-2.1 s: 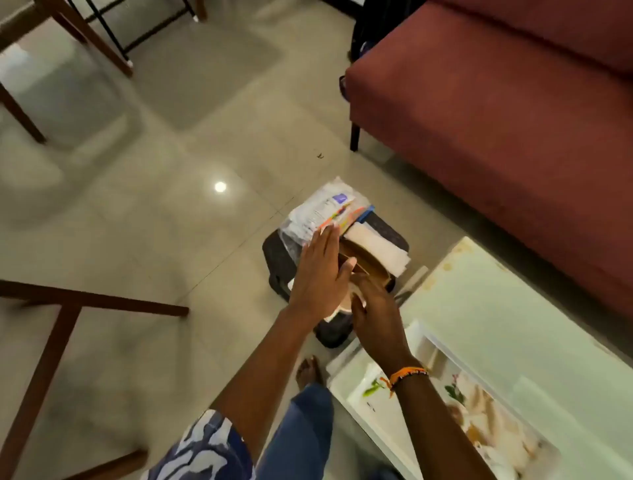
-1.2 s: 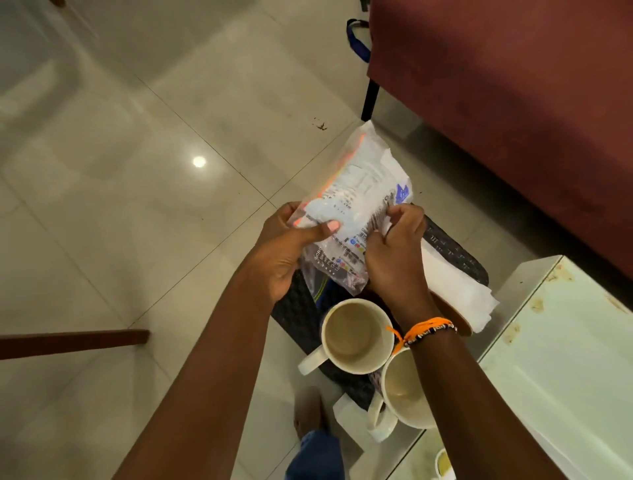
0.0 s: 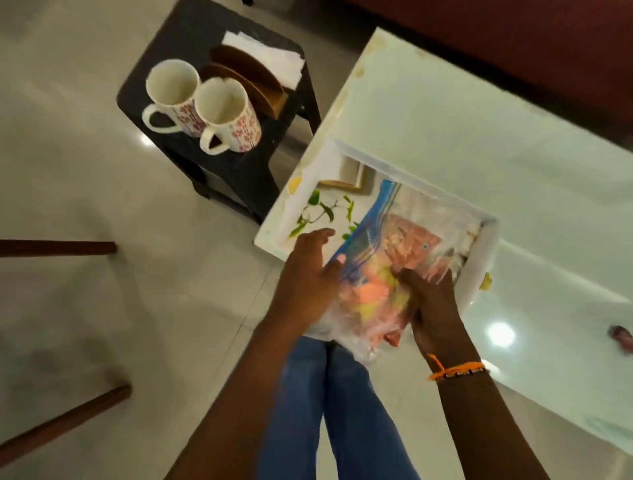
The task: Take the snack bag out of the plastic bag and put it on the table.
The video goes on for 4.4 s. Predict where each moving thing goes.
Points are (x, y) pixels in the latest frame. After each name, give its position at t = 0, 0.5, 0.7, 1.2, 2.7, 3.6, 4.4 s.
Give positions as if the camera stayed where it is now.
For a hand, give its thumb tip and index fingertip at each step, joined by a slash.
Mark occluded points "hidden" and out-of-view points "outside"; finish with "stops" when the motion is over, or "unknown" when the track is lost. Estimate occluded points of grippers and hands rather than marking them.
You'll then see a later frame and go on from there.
clear zip bag with blue seal: (381, 272) (325, 229) (333, 230) (335, 183) (437, 265) (401, 294) (373, 275)
orange Kurkure snack packet: hidden hidden hidden hidden (569, 268) (509, 264) (509, 264)
left hand: (340, 252)/(338, 228) (330, 261)/(333, 229) (337, 233)/(341, 233) (264, 197)/(264, 169) (422, 266)/(425, 217) (338, 240)/(336, 200) (392, 274)/(389, 229)
right hand: (393, 271)/(412, 246) (355, 215)/(350, 199) (363, 233)/(361, 213) (318, 215)/(314, 192) (549, 290)/(563, 264) (379, 269)/(362, 255) (434, 296)/(431, 273)

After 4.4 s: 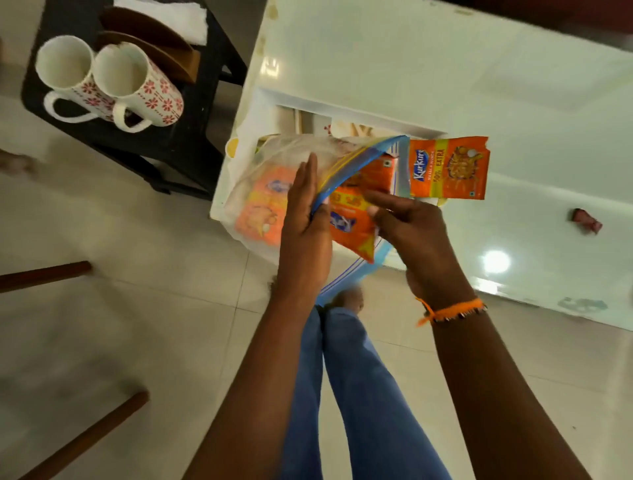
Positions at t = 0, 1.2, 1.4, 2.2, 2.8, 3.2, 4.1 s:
clear zip bag with blue seal: (297, 198) (321, 207) (313, 204) (228, 198) (253, 199) (258, 203) (232, 188)
orange Kurkure snack packet: (356, 210) (434, 211) (413, 226) stops
orange Kurkure snack packet: hidden hidden hidden (210, 194) (379, 173) (357, 214) (346, 230)
orange Kurkure snack packet: hidden hidden hidden hidden (208, 212) (208, 211) (213, 190)
left hand: (323, 198)/(311, 153) (309, 195)/(301, 155) (265, 168)/(271, 154) (125, 186)/(103, 147) (246, 201)/(217, 176) (250, 193)/(219, 169) (175, 199)/(151, 170)
right hand: (372, 210)/(367, 190) (404, 225)/(392, 199) (407, 173)/(400, 167) (204, 193)/(195, 179) (396, 171)/(389, 133) (340, 231)/(342, 215) (196, 199)/(195, 196)

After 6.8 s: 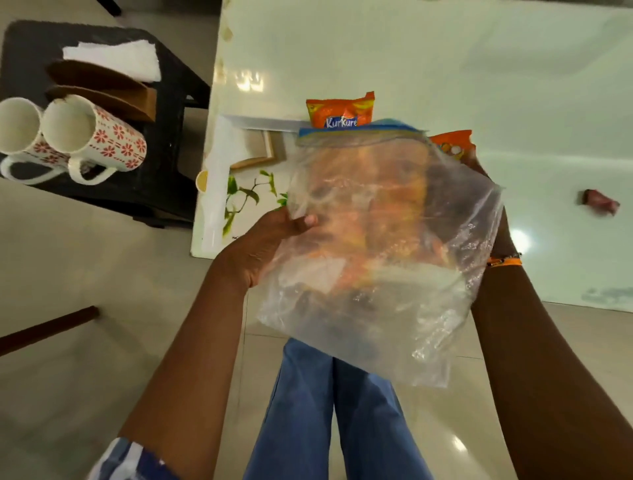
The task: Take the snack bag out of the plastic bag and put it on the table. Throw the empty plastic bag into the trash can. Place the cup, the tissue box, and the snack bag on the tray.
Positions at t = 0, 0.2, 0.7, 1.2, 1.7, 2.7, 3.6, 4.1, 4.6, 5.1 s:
clear zip bag with blue seal: (381, 252) (368, 250) (381, 227) (393, 185) (508, 251) outside outside outside stops
left hand: (318, 222)/(328, 219) (321, 219)/(300, 214) (321, 183)/(303, 146) (329, 151)/(318, 121) (489, 246)/(502, 223) outside outside outside outside outside

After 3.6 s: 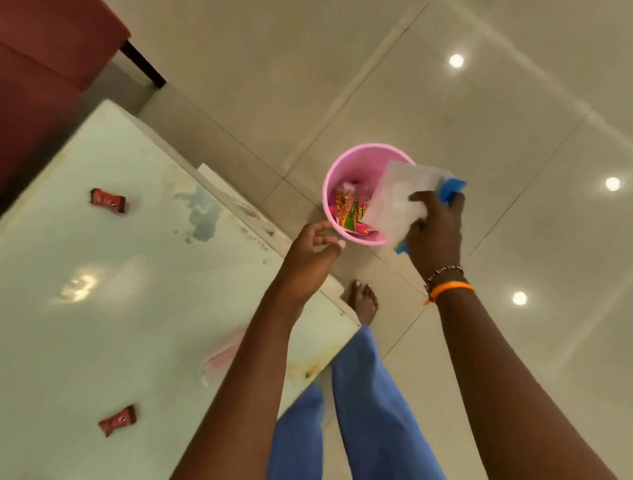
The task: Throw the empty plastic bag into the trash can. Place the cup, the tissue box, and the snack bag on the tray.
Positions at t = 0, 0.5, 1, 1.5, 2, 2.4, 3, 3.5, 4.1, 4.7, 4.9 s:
clear zip bag with blue seal: (408, 198) (357, 195) (357, 195) (357, 195) hidden hidden hidden hidden hidden hidden hidden
left hand: (340, 238)/(336, 219) (349, 219)/(348, 204) (247, 241)/(246, 227) outside outside outside outside outside outside outside outside
right hand: (427, 229)/(414, 200) (364, 216)/(354, 191) (266, 231)/(244, 232) outside outside outside outside outside outside outside outside

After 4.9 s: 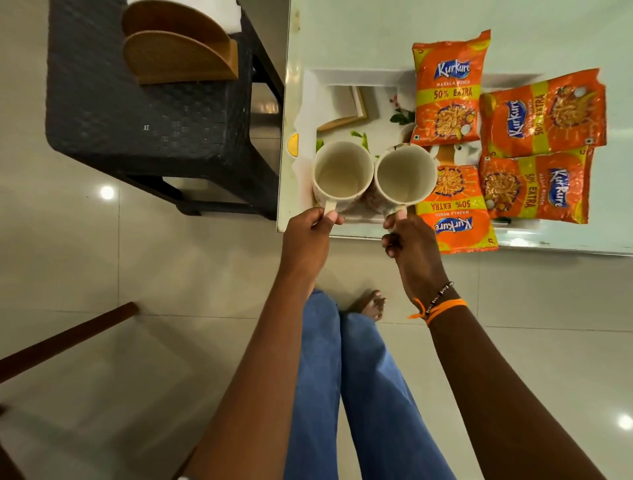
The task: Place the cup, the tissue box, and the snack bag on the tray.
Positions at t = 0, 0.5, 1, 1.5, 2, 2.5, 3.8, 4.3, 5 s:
white mug with red flowers: (342, 176) (330, 182) stops
wooden tissue holder: (180, 45) (180, 45) (180, 45) (179, 52) (330, 91) (361, 134) (367, 143) stops
stack of white tissues: (203, 10) (203, 10) (203, 10) (203, 10) (203, 10) (203, 10) (181, 5) (316, 72) (372, 133)
left hand: (334, 209)/(344, 219) (312, 200)/(317, 195) (185, 116)/(189, 101) (144, 68)/(132, 61) (271, 97)/(277, 88) (328, 130)/(330, 130) (148, 32)/(156, 26) (265, 93)/(262, 87) (317, 142)/(319, 126)
right hand: (398, 212)/(388, 221) (386, 207)/(392, 206) (222, 50)/(219, 42) (176, 46)/(180, 7) (367, 92)/(373, 58) (393, 135)/(394, 105) outside/(222, 11) (349, 69)/(351, 42) (416, 136)/(416, 118)

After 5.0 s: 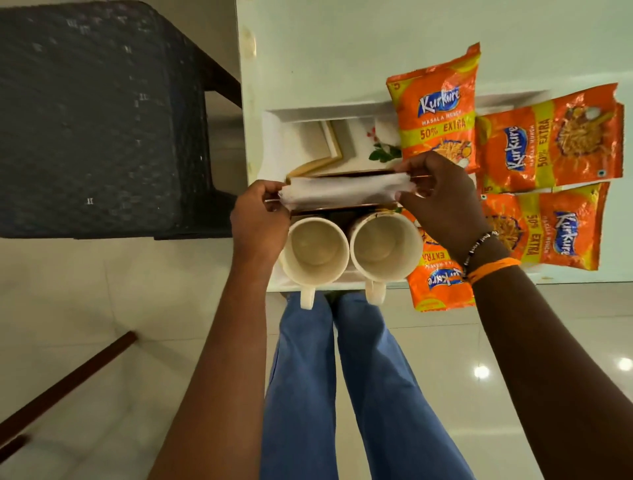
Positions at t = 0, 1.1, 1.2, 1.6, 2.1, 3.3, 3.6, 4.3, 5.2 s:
orange Kurkure snack packet: (549, 139) (549, 139) (549, 139) (535, 145) (541, 135) (565, 134) stops
orange Kurkure snack packet: (440, 275) (440, 275) (440, 275) (440, 275) (440, 275) (460, 251) (451, 249) (456, 248) (456, 248)
orange Kurkure snack packet: (438, 114) (450, 102) (449, 100) (459, 100) stops
white printed serving tray: (401, 193) (401, 193) (401, 193) (401, 193) (401, 193) (401, 193) (401, 193) (398, 187) (410, 179)
left hand: (284, 204)/(286, 182) (433, 123)/(415, 83) (433, 122)/(405, 83) (482, 171)/(483, 150) (509, 185)/(505, 148) (474, 295)/(470, 243) (471, 297)/(455, 240) (401, 322)/(417, 317) (300, 273)/(298, 253)
right hand: (398, 190)/(397, 167) (477, 136)/(481, 109) (496, 132)/(508, 104) (594, 129)/(621, 116) (610, 122)/(606, 122) (592, 268)/(591, 268) (488, 287)/(487, 281) (510, 271)/(538, 271) (521, 255)/(543, 235)

